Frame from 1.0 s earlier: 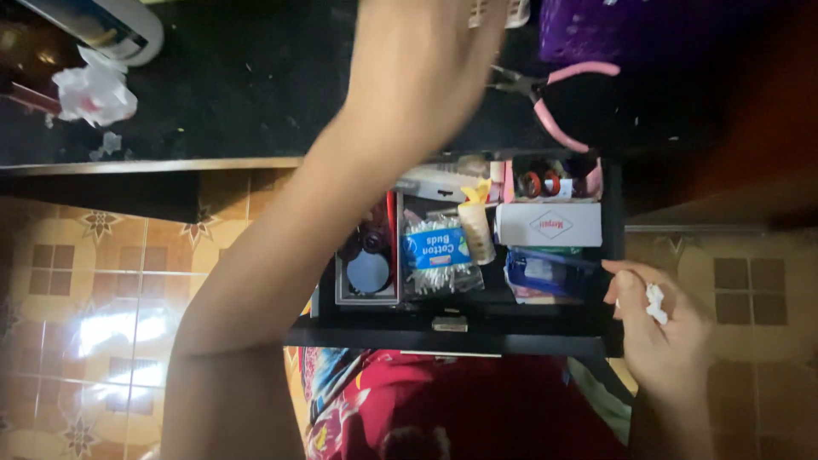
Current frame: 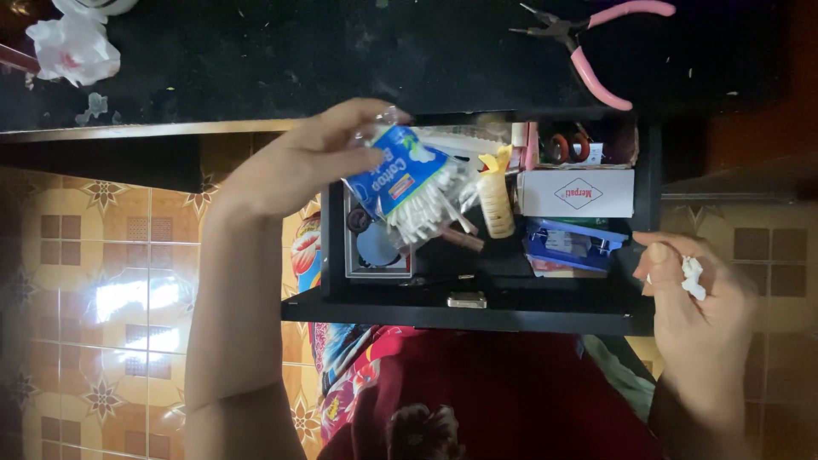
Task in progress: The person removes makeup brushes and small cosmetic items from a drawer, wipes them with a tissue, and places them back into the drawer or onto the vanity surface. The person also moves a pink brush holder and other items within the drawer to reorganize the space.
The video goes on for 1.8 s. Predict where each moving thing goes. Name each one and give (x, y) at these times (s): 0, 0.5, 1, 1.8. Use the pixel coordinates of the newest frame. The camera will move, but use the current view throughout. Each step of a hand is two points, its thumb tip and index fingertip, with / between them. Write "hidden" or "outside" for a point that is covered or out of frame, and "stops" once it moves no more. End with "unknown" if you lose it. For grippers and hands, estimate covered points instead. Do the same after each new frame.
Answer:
blue-labeled bag of cotton buds: (409, 183) (569, 241) (594, 256) (555, 268)
small crumpled white tissue: (691, 276) hidden hidden (639, 261)
left hand: (381, 156)/(401, 122) (505, 212)/(523, 182) (446, 224)/(441, 223) (463, 246)/(468, 232)
right hand: (658, 247)/(639, 243) (598, 284)/(620, 204) (605, 274)/(643, 237) (593, 265)/(608, 229)

